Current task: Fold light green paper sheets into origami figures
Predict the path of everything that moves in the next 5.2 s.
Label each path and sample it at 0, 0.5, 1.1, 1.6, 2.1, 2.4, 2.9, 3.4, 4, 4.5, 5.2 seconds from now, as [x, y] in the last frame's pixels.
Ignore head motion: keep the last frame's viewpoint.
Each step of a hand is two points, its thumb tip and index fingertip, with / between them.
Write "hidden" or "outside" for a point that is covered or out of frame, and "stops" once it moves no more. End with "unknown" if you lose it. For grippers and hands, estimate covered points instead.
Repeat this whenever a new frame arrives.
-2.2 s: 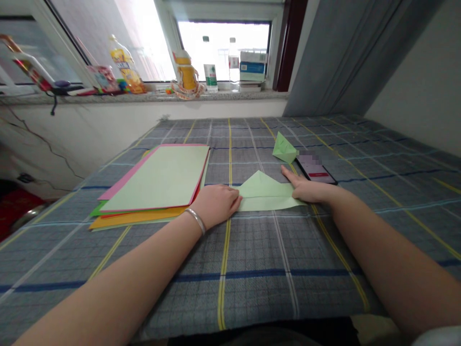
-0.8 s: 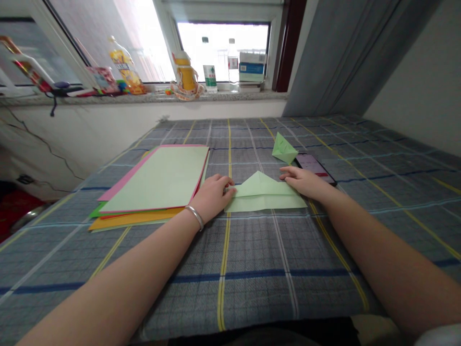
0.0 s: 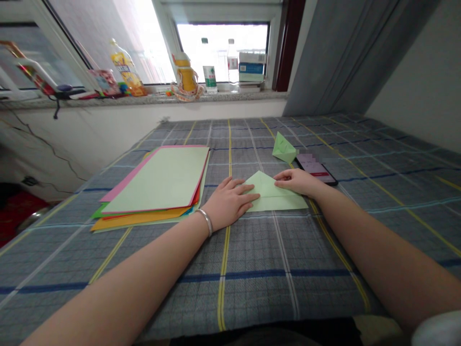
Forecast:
light green paper sheet being folded: [266, 194] [267, 174] [259, 175] [259, 168] [254, 185] [256, 188] [258, 198] [258, 198] [257, 198] [256, 194] [254, 189]
left hand: [251, 205]/[260, 198] [253, 203]/[262, 186] [238, 195]/[252, 182] [233, 176]/[238, 176] [228, 181]/[224, 169] [229, 184]/[232, 179] [234, 189]/[236, 185] [234, 191]/[238, 184] [250, 215]/[259, 198] [253, 211]/[258, 200] [244, 197]/[239, 198]
right hand: [274, 185]/[273, 182] [281, 171]/[284, 174] [261, 191]/[255, 187] [280, 168]/[280, 164] [278, 176]/[276, 172] [279, 178]/[277, 176] [283, 189]/[282, 187] [279, 188]/[275, 183] [266, 206]/[256, 195] [268, 219]/[255, 198] [265, 192]/[270, 194]

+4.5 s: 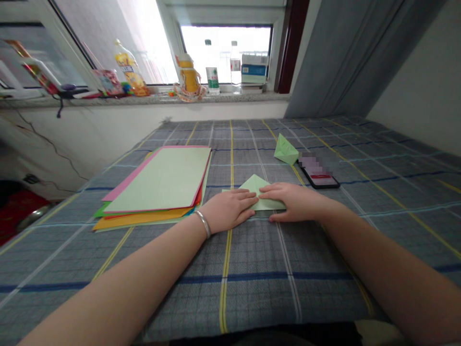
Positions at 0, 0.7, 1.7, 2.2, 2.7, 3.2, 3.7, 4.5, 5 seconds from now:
left hand: [255, 213]/[261, 202] [246, 198]/[241, 199] [244, 201]/[238, 193] [230, 202]/[222, 201] [226, 197]/[224, 193] [231, 197]/[242, 183] [257, 213]/[265, 195] [261, 217]/[269, 200] unknown
right hand: [270, 221]/[257, 200] [268, 193]/[272, 196] [255, 195]/[260, 189] [257, 194]/[261, 190] [257, 193]/[260, 190] [257, 194]/[260, 190] [266, 195]/[268, 187] [289, 199]/[291, 194] [289, 198]/[300, 200]

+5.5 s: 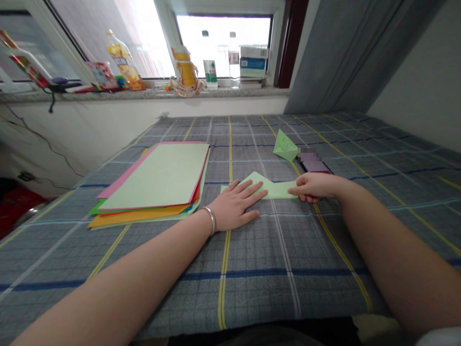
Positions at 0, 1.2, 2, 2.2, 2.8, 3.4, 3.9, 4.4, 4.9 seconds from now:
left hand: [260, 214]/[268, 194] [259, 208]/[269, 192] [255, 199]/[263, 187] [256, 199]/[265, 189] [253, 197]/[263, 188] [261, 212]/[273, 197] stops
right hand: [287, 195]/[300, 197] [289, 205]/[295, 203] [281, 188]/[295, 193] [279, 191]/[295, 193] [286, 194]/[300, 195] [287, 195]/[301, 195] [286, 196]/[297, 196] [293, 200]/[302, 202] [292, 197]/[300, 199]

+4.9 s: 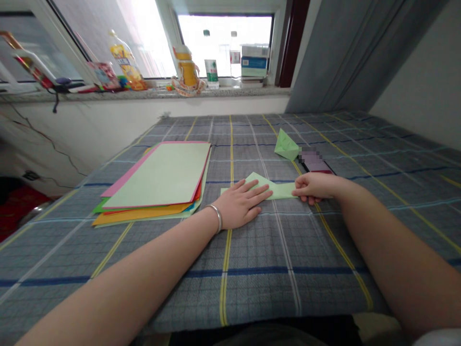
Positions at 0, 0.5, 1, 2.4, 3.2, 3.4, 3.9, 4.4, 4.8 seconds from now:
light green paper sheet being folded: [267, 186] [266, 186] [265, 186] [264, 189] [259, 189] [259, 189] [261, 189] [257, 185] [253, 179]
left hand: [260, 209]/[273, 194] [260, 211]/[276, 198] [259, 211]/[273, 200] [254, 214]/[261, 197] [220, 205]/[220, 209] [218, 206]/[214, 209] [245, 203]/[247, 191] [249, 199]/[255, 194] [251, 192]/[250, 192]
right hand: [292, 196]/[301, 198] [291, 196]/[300, 198] [292, 196]/[299, 197] [292, 197]/[283, 169] [299, 195]/[281, 170] [300, 195]/[283, 172] [289, 180]/[277, 174] [267, 198]/[262, 194] [260, 188]/[260, 190]

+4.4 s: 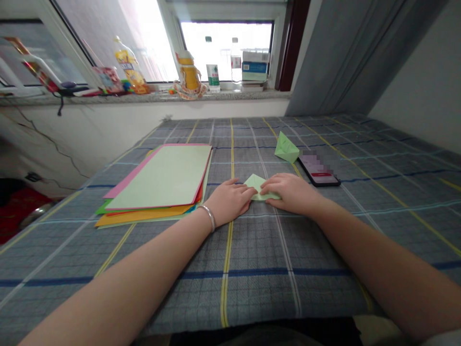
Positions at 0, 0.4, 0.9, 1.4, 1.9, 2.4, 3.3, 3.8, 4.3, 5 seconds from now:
light green paper sheet being folded: [257, 187] [253, 181] [257, 181] [262, 173] [253, 182] [259, 178] [266, 184] [268, 177] [269, 188] [274, 179]
left hand: [250, 201]/[255, 196] [252, 194]/[250, 195] [249, 188]/[248, 187] [240, 179]/[243, 178] [250, 188]/[247, 187] [244, 183]/[240, 185] [244, 192]/[241, 186] [238, 188]/[240, 186] [246, 200]/[249, 191] [249, 200]/[247, 198]
right hand: [268, 200]/[262, 196] [261, 190]/[261, 193] [272, 184]/[271, 186] [294, 167]/[292, 167] [259, 189]/[263, 190] [272, 179]/[271, 180] [274, 192]/[284, 159] [287, 176]/[280, 168] [282, 196]/[275, 187] [254, 199]/[259, 197]

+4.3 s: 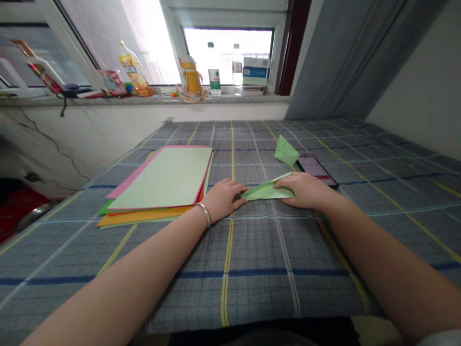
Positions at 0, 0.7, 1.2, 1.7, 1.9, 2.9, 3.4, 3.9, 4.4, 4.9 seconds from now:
light green paper sheet being folded: [268, 190] [273, 182] [273, 182] [273, 182] [273, 182] [269, 182] [266, 187] [274, 184] [261, 197] [269, 200]
left hand: [246, 201]/[249, 193] [249, 202]/[247, 199] [249, 201]/[242, 201] [247, 200]/[240, 201] [246, 200]/[239, 201] [242, 199]/[241, 200] [241, 199]/[241, 200] [245, 198]/[243, 199] stops
right hand: [281, 197]/[274, 189] [254, 201]/[258, 199] [255, 198]/[259, 201] [255, 198]/[259, 201] [256, 198]/[256, 197] [268, 203]/[259, 206] [274, 203]/[268, 209] [259, 205]/[253, 201] [268, 197]/[266, 195] [272, 189]/[273, 191]

